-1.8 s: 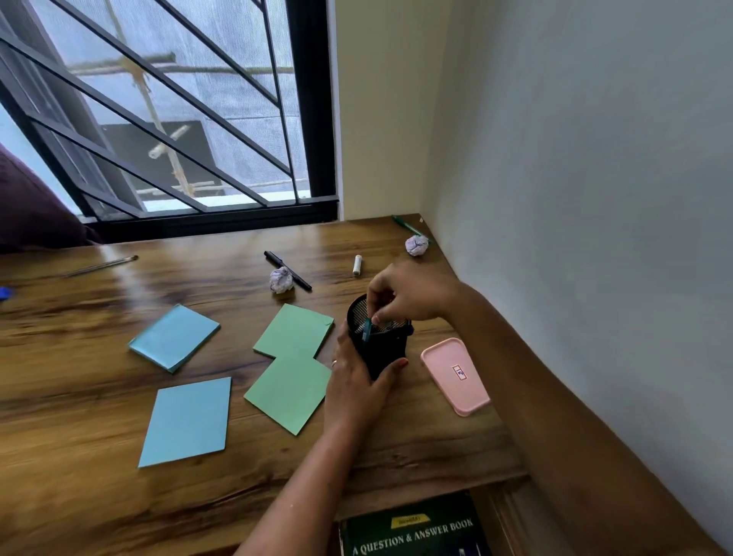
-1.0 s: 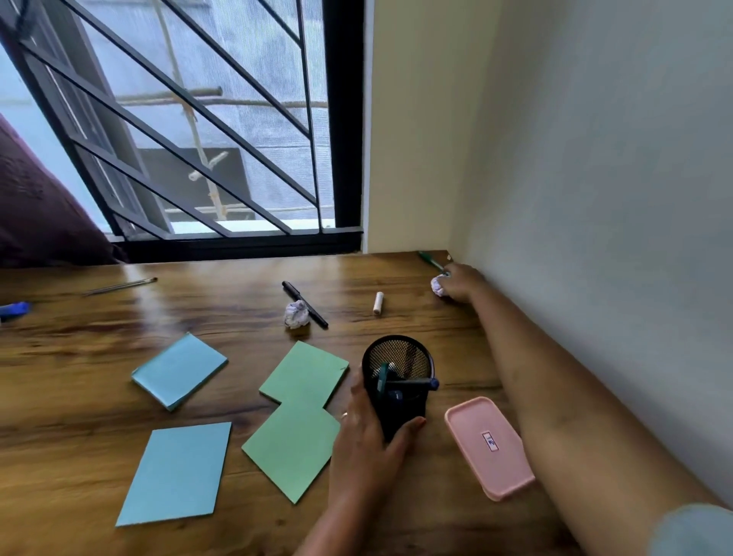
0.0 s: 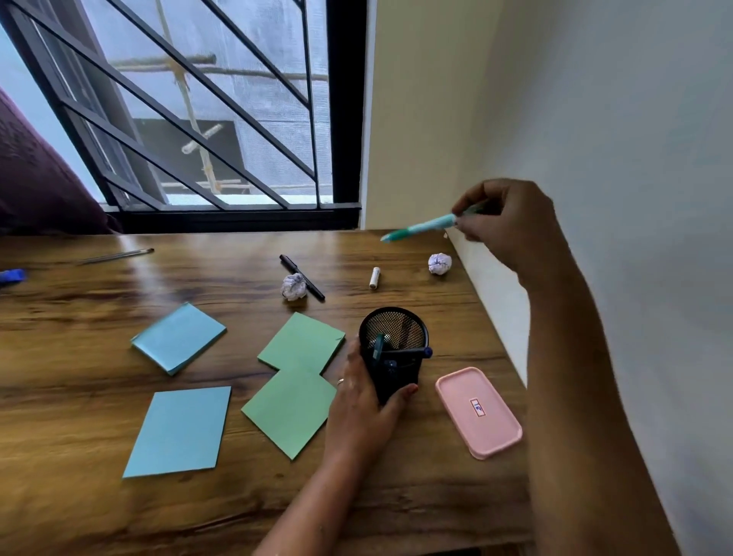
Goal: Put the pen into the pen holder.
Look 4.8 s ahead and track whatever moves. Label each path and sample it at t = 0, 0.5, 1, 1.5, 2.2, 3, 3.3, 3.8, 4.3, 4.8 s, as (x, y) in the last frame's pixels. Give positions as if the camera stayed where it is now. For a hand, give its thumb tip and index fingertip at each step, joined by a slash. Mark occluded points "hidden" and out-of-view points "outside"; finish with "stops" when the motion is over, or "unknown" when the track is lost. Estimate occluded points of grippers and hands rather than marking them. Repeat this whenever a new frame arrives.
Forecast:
black mesh pen holder: (393, 350) (393, 353) (295, 417) outside outside outside outside outside outside outside
green and white pen: (429, 225) (451, 325) (261, 442) hidden outside outside outside outside outside outside
left hand: (415, 383)/(364, 327) (414, 388)/(359, 330) (319, 454)/(271, 361) outside outside outside outside outside outside outside
right hand: (454, 218)/(453, 210) (429, 295)/(428, 288) (272, 395)/(286, 393) outside outside outside outside outside outside outside

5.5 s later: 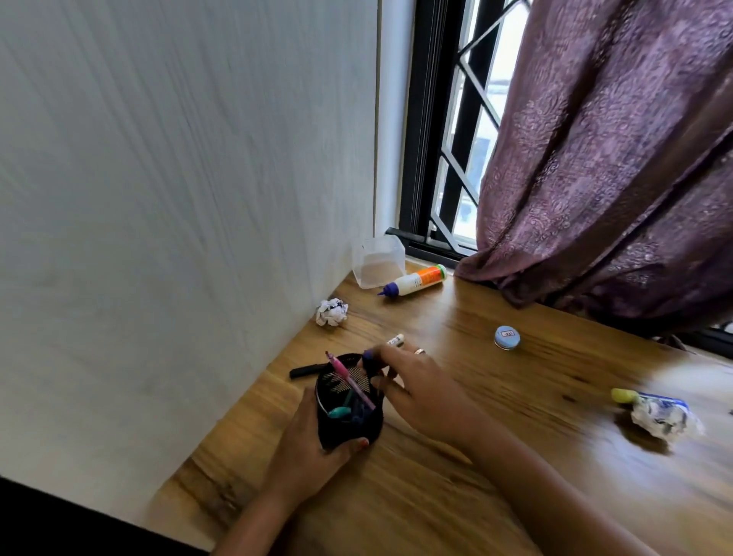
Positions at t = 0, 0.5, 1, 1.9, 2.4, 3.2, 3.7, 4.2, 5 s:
black mesh pen holder: (349, 401) (342, 396) (338, 396) (350, 397) (587, 422) (719, 461) (701, 463) (678, 477) outside
green and white pen: (340, 412) (332, 407) (327, 407) (338, 404) (568, 421) (695, 459) (681, 457) outside outside
pink pen: (348, 379) (340, 376) (334, 375) (344, 366) (576, 386) (700, 433) (690, 428) outside outside
long black marker: (309, 370) (309, 370) (330, 338) (375, 382) (623, 401) outside outside outside outside
thin grey pen: outside outside outside outside outside outside outside (662, 432) outside
left hand: (372, 440)/(342, 378) (363, 431)/(331, 376) (361, 431)/(325, 376) (375, 435)/(339, 379) (610, 480)/(574, 390) outside/(693, 421) (718, 517)/(699, 420) (708, 514)/(679, 432) outside
right hand: (374, 370)/(356, 352) (369, 344)/(349, 327) (358, 362)/(353, 350) (367, 370)/(363, 357) (655, 351)/(647, 341) outside outside (673, 420)/(651, 406) outside

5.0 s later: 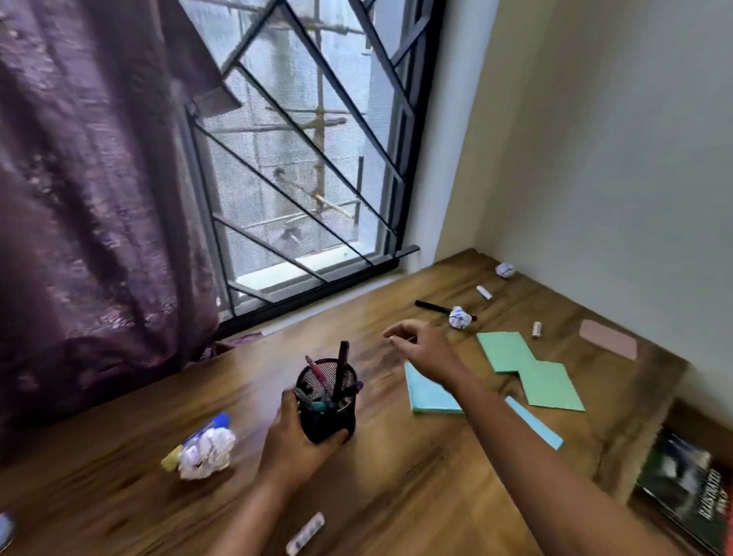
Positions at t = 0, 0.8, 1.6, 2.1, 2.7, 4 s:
black mesh pen holder: (328, 401) (362, 341) (339, 377) (248, 473) outside hidden
green and white pen: (317, 406) (352, 343) (330, 382) (280, 459) outside hidden
pink pen: (320, 375) (356, 319) (329, 351) (284, 420) outside outside
long black marker: (341, 369) (374, 318) (349, 348) (248, 420) outside outside
thin grey pen: (302, 397) (344, 331) (318, 373) hidden hidden hidden
black capped pen: (443, 310) (418, 310) (346, 349) (218, 436) outside hidden
left hand: (345, 432)/(311, 398) (377, 365)/(348, 333) (356, 407)/(322, 374) (275, 512)/(219, 441) outside outside
right hand: (390, 340)/(383, 338) (429, 303)/(419, 303) (354, 336)/(346, 328) (236, 472)/(248, 379) outside unknown

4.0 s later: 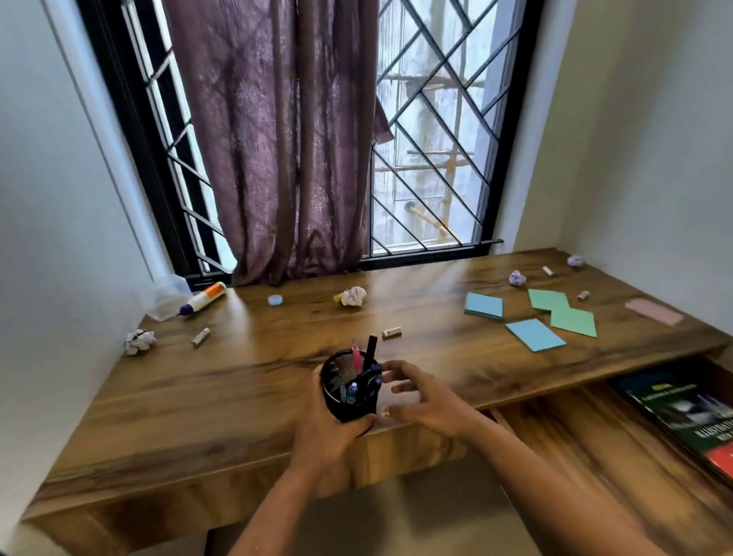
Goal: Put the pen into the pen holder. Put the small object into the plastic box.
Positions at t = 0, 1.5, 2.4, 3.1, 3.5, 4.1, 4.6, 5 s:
black mesh pen holder: (350, 386) outside (683, 286) (634, 262) (632, 265) (636, 269) (636, 269) hidden
pink pen: (357, 360) outside (678, 267) (633, 248) (634, 252) (640, 251) (640, 251) hidden
long black marker: (370, 353) outside (697, 262) (646, 244) (647, 248) (652, 246) (652, 246) hidden
left hand: (381, 421)/(340, 364) outside (683, 308)/(657, 272) (625, 286)/(615, 263) (635, 289)/(617, 267) (611, 286)/(607, 261) (523, 299)/(510, 275) (339, 406)/(323, 371)
right hand: (381, 412)/(379, 366) outside (675, 293)/(692, 272) (625, 267)/(634, 254) (619, 272)/(626, 263) (618, 278)/(636, 273) (534, 287)/(530, 277) (385, 368)/(378, 350)

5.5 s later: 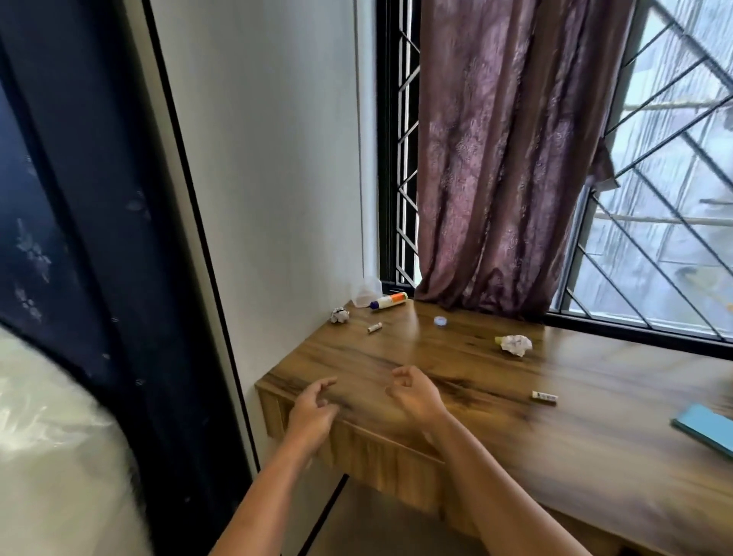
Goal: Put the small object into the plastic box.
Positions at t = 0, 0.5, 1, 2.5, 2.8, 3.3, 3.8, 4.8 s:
clear plastic box: (366, 292) (366, 292) (363, 293) (348, 338) (355, 339) (351, 339) (352, 340) (503, 376)
small white battery: (374, 328) (374, 328) (374, 328) (374, 328) (378, 331) (362, 336) (343, 342) (481, 372)
left hand: (338, 402)/(339, 378) (341, 318)/(341, 308) (348, 285)/(348, 278) (350, 337)/(336, 326) (353, 339)/(341, 325) (354, 340)/(342, 323) (356, 344)/(343, 323) (503, 382)/(489, 352)
right hand: (386, 389)/(392, 374) (374, 322)/(376, 318) (369, 288)/(369, 272) (375, 331)/(371, 320) (376, 327)/(376, 328) (341, 326)/(346, 330) (347, 333)/(349, 334) (554, 387)/(552, 389)

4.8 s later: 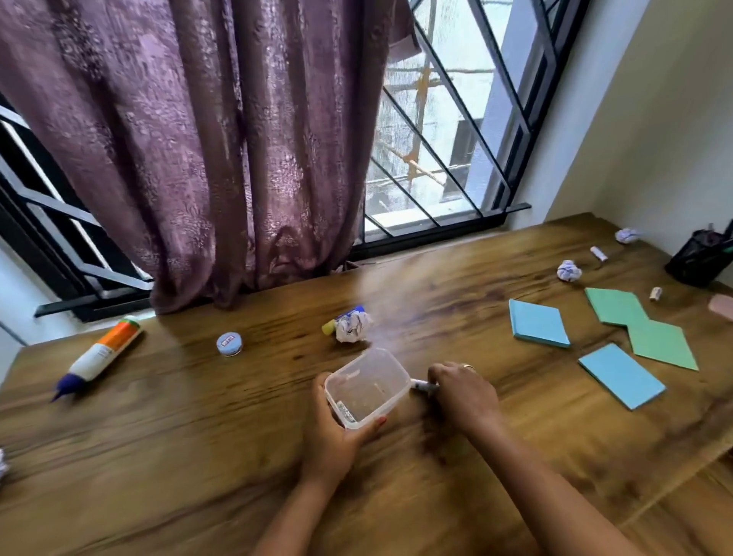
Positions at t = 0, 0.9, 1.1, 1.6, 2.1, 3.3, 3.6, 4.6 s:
clear plastic box: (366, 387) (385, 381) (387, 381) (391, 371) (519, 328) (542, 257) (531, 257) (544, 255)
small white battery: (345, 413) hidden hidden (383, 396) (497, 345) (525, 267) (527, 267) (533, 264)
small white battery: (424, 386) hidden hidden (409, 392) (532, 341) hidden hidden (544, 254)
small white battery: (655, 293) (655, 293) (655, 293) (655, 293) (655, 293) (582, 238) (573, 243) (544, 258)
left hand: (387, 421)/(342, 376) (409, 409)/(366, 369) (414, 410)/(365, 370) (421, 398)/(375, 370) (535, 366)/(496, 320) (550, 278)/(522, 248) (552, 273)/(522, 246) (555, 275)/(525, 244)
right hand: (435, 378)/(430, 378) (375, 376)/(373, 373) (375, 378)/(375, 375) (430, 336)/(420, 331) (585, 324)/(576, 321) (576, 235)/(574, 230) (535, 255)/(529, 254) (595, 254)/(597, 251)

